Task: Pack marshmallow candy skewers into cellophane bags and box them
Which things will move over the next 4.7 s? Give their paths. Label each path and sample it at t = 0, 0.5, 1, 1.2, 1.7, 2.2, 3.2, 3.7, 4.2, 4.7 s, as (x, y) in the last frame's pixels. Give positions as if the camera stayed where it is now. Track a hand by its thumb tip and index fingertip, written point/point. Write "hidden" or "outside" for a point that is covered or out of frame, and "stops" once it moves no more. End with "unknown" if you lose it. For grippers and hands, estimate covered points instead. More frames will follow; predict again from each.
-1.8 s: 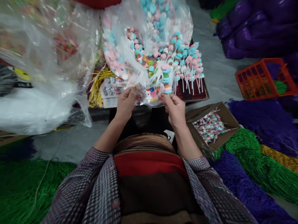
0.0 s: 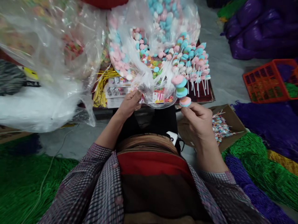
pink-topped marshmallow skewer: (182, 92) (156, 100) (167, 99) (168, 100) (171, 103) (168, 103) (156, 95) (148, 94) (149, 92) (138, 85)
printed cellophane bag: (151, 96) (148, 99) (144, 93) (145, 93) (144, 98) (147, 100) (146, 88) (138, 83) (143, 85) (139, 86)
left hand: (142, 90)/(139, 100) (148, 94)/(141, 103) (135, 84)/(135, 99) (136, 86)/(134, 99) (137, 91)/(133, 100) (141, 92)/(135, 102) (144, 76)/(150, 79) (134, 72)/(150, 74) (139, 81)/(150, 82) (144, 83)/(152, 90)
right hand: (179, 106)/(177, 109) (155, 110)/(156, 102) (179, 109)/(175, 105) (180, 109)/(177, 105) (185, 109)/(186, 110) (185, 108)/(184, 109) (170, 108)/(170, 106) (162, 106)/(161, 106) (161, 103)/(159, 106) (152, 105)/(151, 107)

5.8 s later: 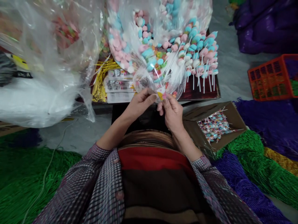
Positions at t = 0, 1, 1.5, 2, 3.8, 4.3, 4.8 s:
pink-topped marshmallow skewer: (154, 68) (164, 93) (148, 79) (84, 66) (123, 67) (125, 69) (145, 82)
printed cellophane bag: (155, 73) (164, 94) (148, 79) (83, 66) (123, 66) (125, 69) (145, 81)
gold twist tie: hidden hidden hidden (108, 64) (122, 82) (122, 83) (135, 91)
left hand: (157, 93)/(156, 98) (168, 110)/(163, 118) (146, 90)/(145, 100) (95, 79)/(98, 87) unknown
right hand: (165, 98)/(157, 94) (163, 96)/(149, 84) (138, 87)/(141, 77) (108, 64)/(112, 68) (125, 87)/(124, 87) (124, 85)/(129, 88) (125, 88)/(125, 88)

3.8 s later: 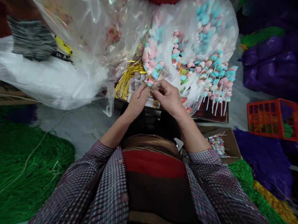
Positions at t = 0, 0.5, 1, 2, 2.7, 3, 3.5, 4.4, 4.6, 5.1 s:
pink-topped marshmallow skewer: (156, 73) (156, 76) (172, 92) (166, 79) (162, 81) (160, 82) (157, 81) (158, 81) (156, 83) (156, 83)
printed cellophane bag: (156, 73) (156, 75) (172, 92) (166, 78) (162, 80) (160, 81) (157, 81) stops
gold twist tie: (149, 86) (148, 87) (160, 97) (160, 94) (156, 91) (154, 89) (152, 91) (157, 94) (157, 96) (157, 97)
right hand: (150, 91)/(150, 91) (150, 89)/(153, 93) (154, 93)/(149, 92) (159, 92)/(158, 96) (156, 96)/(153, 83) (156, 93)/(153, 88) (152, 94)/(150, 91) (159, 91)/(159, 96) (159, 94)/(157, 99) (158, 94)/(157, 98)

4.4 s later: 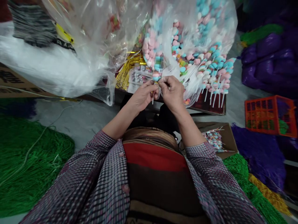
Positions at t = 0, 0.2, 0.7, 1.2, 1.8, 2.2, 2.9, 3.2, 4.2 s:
pink-topped marshmallow skewer: (157, 69) (156, 72) (156, 72) (158, 70) (159, 70) (159, 71) (173, 70) (201, 52) hidden
printed cellophane bag: (157, 68) (156, 71) (156, 71) (158, 69) (159, 68) (160, 70) (174, 70) (202, 51) hidden
gold twist tie: (156, 83) (156, 86) (156, 87) (156, 86) (156, 85) (155, 85) (159, 82) (174, 64) hidden
left hand: (159, 86)/(156, 84) (157, 91)/(155, 87) (155, 86)/(152, 90) (156, 79)/(150, 86) (157, 79)/(154, 85) (158, 80)/(153, 85) (155, 87)/(157, 77) (152, 78)/(151, 74) (169, 85)/(171, 80)

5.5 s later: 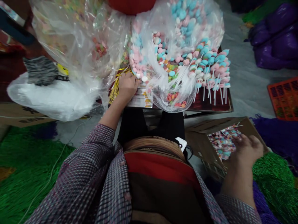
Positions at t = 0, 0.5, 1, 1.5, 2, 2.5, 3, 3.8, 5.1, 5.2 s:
printed cellophane bag: hidden (137, 88) (166, 91) (162, 108) (167, 106) (163, 102) (160, 96) (149, 90) (148, 83) (149, 82)
left hand: (140, 81)/(136, 82) (136, 75)/(135, 78) (153, 92)/(150, 94) (170, 103)/(162, 108) (165, 110)/(161, 112) (160, 101)/(157, 103) (156, 93)/(151, 100) (145, 86)/(142, 96) (149, 81)/(153, 85) (153, 85)/(153, 85)

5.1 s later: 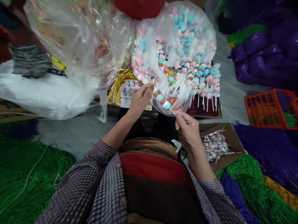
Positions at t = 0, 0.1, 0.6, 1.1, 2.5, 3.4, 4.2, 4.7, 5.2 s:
printed cellophane bag: (151, 86) (152, 85) (151, 82) (153, 80) (154, 102) (151, 99) (160, 111) (162, 112) (154, 101)
white-topped marshmallow skewer: (162, 101) (159, 100) (157, 103) (153, 105) (164, 83) (174, 105) (168, 87) (163, 95) (196, 87)
left hand: (153, 84)/(155, 88) (156, 88)/(155, 89) (155, 91)/(154, 88) (150, 85)/(151, 91) (147, 91)/(146, 98) (144, 90)/(146, 99) (157, 105)/(154, 107) (159, 107)/(152, 111) (149, 95)/(143, 103)
right hand: (176, 115)/(172, 112) (173, 117)/(169, 113) (160, 117)/(156, 120) (154, 116)/(151, 119) (173, 102)/(167, 103) (188, 114)/(183, 112) (162, 111)/(161, 110) (160, 111)/(162, 109) (189, 108)/(180, 110)

